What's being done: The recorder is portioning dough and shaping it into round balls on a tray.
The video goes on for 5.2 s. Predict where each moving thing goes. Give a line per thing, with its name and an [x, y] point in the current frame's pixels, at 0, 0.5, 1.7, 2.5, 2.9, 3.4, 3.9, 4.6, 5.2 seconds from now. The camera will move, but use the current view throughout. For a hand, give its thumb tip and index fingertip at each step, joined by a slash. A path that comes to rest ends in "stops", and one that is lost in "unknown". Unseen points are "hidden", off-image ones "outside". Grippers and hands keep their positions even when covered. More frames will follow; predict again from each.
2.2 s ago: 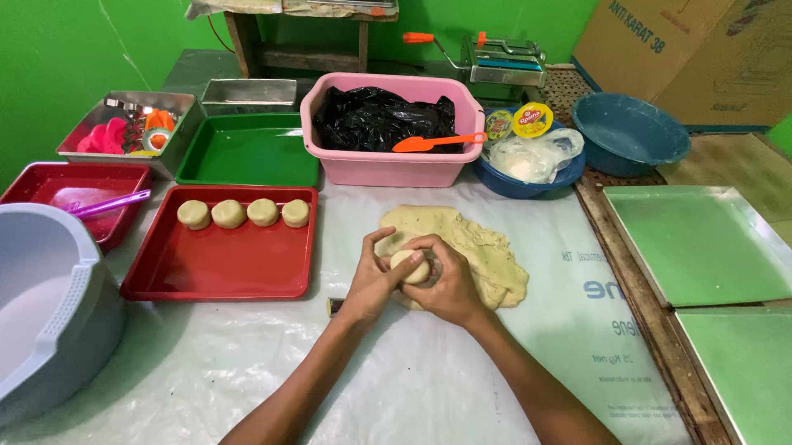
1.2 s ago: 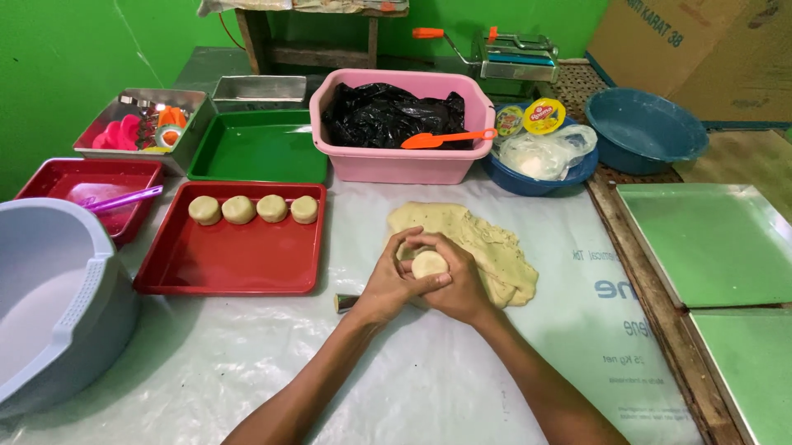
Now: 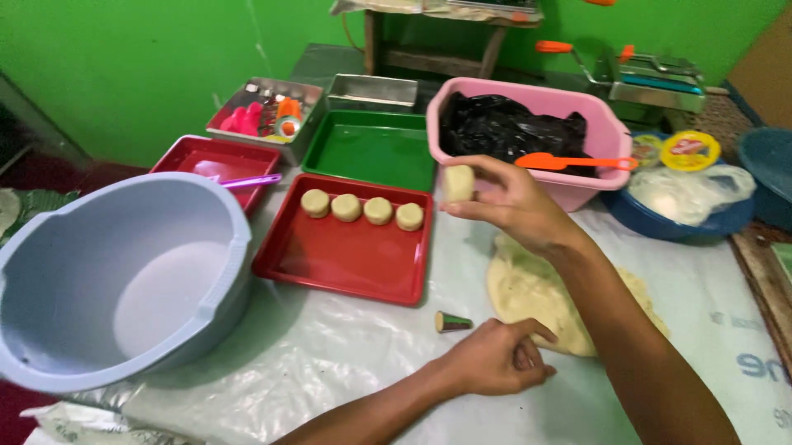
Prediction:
round dough ball: [458, 183] [341, 184] [204, 218] stops
small lump of dough: hidden hidden hidden hidden hidden hidden hidden [436, 236] [424, 253]
left hand: [544, 373]/[549, 348] [530, 378]/[529, 367] [447, 334]/[459, 321] [478, 261]/[449, 223] [483, 272]/[451, 236] [482, 283]/[455, 239] [483, 283]/[462, 242] [408, 226]/[423, 216] [437, 241]/[448, 232]
right hand: [456, 215]/[447, 168] [333, 221]/[332, 192] [467, 201]/[469, 192] [450, 227]/[463, 230] [451, 216]/[464, 234] [466, 209]/[473, 237] [498, 202]/[489, 238] [459, 226]/[438, 214] [467, 221]/[467, 216]

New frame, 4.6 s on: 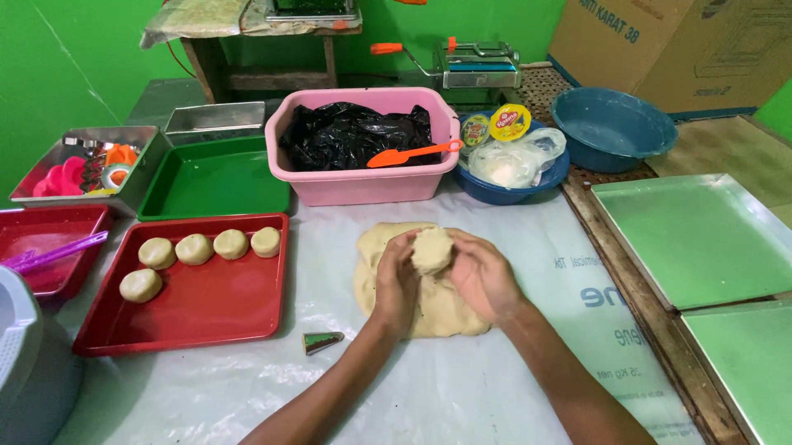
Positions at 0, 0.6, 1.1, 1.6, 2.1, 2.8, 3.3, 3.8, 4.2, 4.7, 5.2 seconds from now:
small lump of dough: [432, 250] [420, 266] [421, 279] [422, 282] [426, 275] [417, 272] [422, 281] [422, 278] stops
left hand: [402, 240]/[419, 229] [433, 255]/[445, 244] [429, 245]/[436, 284] [433, 248]/[438, 281] [430, 242]/[441, 262] [438, 255]/[443, 260] [433, 246]/[438, 284] [425, 234]/[427, 289] [426, 241]/[427, 283] [436, 263]/[445, 273] [438, 243]/[432, 295]
right hand: [457, 240]/[435, 226] [464, 235]/[464, 230] [461, 254]/[467, 230] [463, 248]/[460, 236] [469, 237]/[467, 230] [419, 272]/[415, 255] [455, 249]/[458, 219] [448, 247]/[446, 230] [429, 262]/[428, 239] [443, 251]/[433, 238] [449, 248]/[430, 236]

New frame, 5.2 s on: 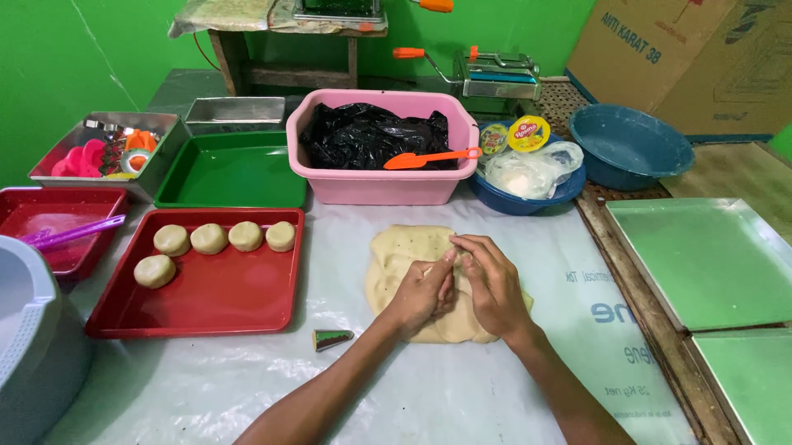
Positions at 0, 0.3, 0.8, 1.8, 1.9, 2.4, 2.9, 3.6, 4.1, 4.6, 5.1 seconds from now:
small lump of dough: [434, 279] [435, 281] [463, 288] [428, 275] [437, 279] stops
left hand: [455, 249]/[446, 300] [432, 236]/[445, 282] [417, 237]/[487, 255] [418, 236]/[459, 241] [448, 247]/[469, 246] [457, 267]/[465, 259] [460, 281]/[468, 278] [463, 281]/[468, 281] [462, 281]/[468, 279] [460, 279]/[466, 278] [459, 273]/[465, 274]
right hand: [468, 254]/[448, 241] [453, 267]/[442, 243] [457, 281]/[440, 264] [428, 286]/[428, 239] [430, 284]/[439, 231] [479, 266]/[480, 247] [475, 267]/[474, 252] [480, 260]/[466, 250] [486, 261]/[479, 248] [486, 275]/[481, 252] [499, 248]/[497, 229]

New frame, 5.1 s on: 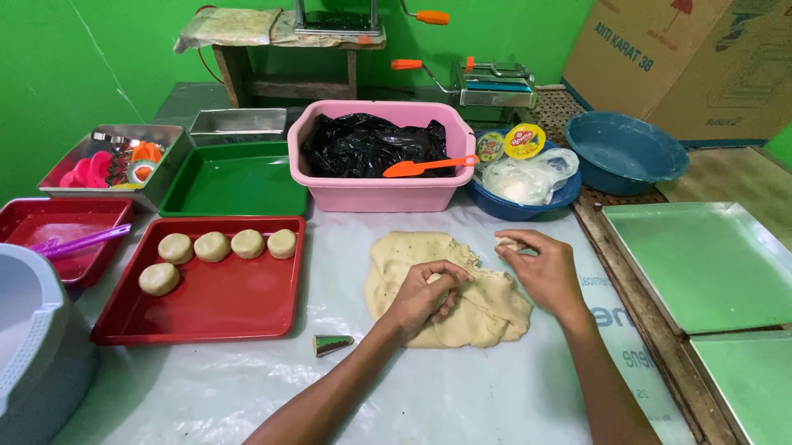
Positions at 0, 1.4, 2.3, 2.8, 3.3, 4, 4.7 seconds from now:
left hand: [460, 277]/[466, 279] [459, 268]/[445, 297] [453, 261]/[459, 286] [431, 253]/[441, 293] [434, 262]/[446, 268] [428, 249]/[451, 250] [446, 252]/[462, 283]
right hand: [499, 252]/[496, 234] [478, 254]/[456, 242] [494, 244]/[480, 243] [471, 263]/[462, 248] [463, 258]/[464, 247] [443, 284]/[443, 271] [453, 276]/[448, 272]

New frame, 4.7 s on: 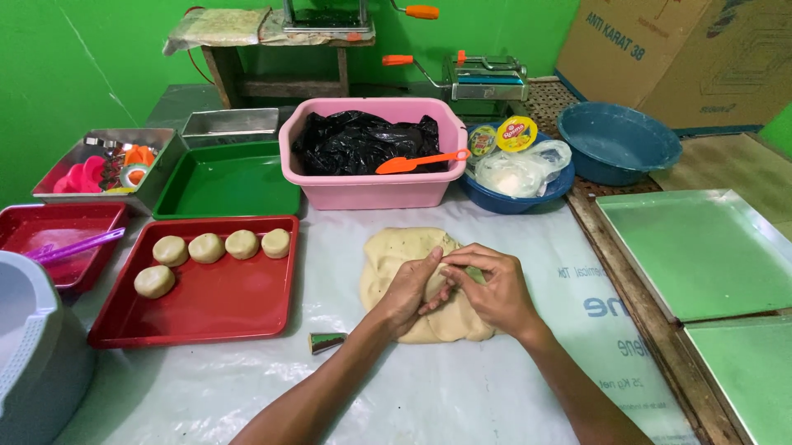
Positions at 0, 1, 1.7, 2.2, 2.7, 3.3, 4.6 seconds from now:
left hand: [438, 247]/[455, 277] [446, 275]/[457, 273] [450, 257]/[432, 302] [466, 278]/[465, 271] [458, 274]/[456, 278] [449, 259]/[456, 283] [448, 252]/[445, 282]
right hand: [445, 271]/[439, 267] [471, 258]/[457, 248] [483, 260]/[464, 246] [473, 257]/[462, 246] [469, 275]/[461, 263] [469, 253]/[460, 243] [466, 253]/[450, 248]

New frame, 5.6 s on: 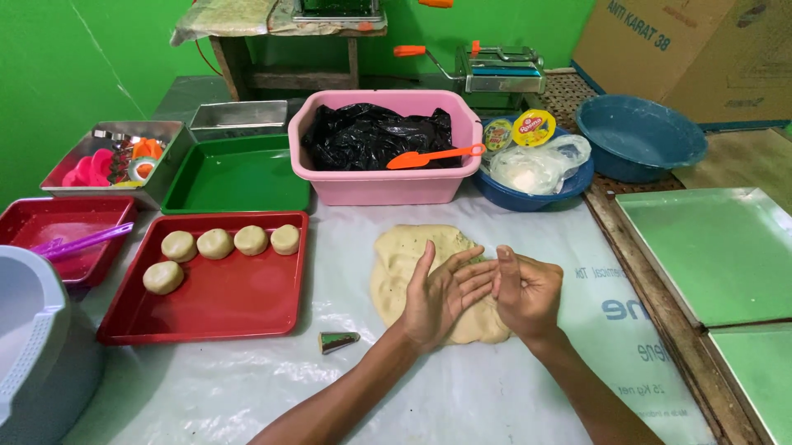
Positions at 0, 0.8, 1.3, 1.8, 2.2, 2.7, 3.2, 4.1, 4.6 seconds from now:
small lump of dough: [522, 286] [439, 268] [422, 269] [423, 266] [434, 275] [438, 276] [478, 260] [433, 275] [407, 265]
left hand: [422, 240]/[484, 247] [460, 257]/[466, 255] [440, 236]/[441, 279] [441, 233]/[438, 284] [443, 252]/[448, 272] [428, 226]/[461, 264] [412, 216]/[449, 229] [442, 279]/[451, 262] [422, 259]/[425, 260]
right hand: [500, 248]/[496, 300] [439, 279]/[457, 219] [467, 259]/[465, 234] [465, 259]/[458, 242] [464, 261]/[456, 244] [457, 266]/[456, 242] [451, 223]/[456, 273] [458, 244]/[447, 209] [400, 294]/[398, 233]

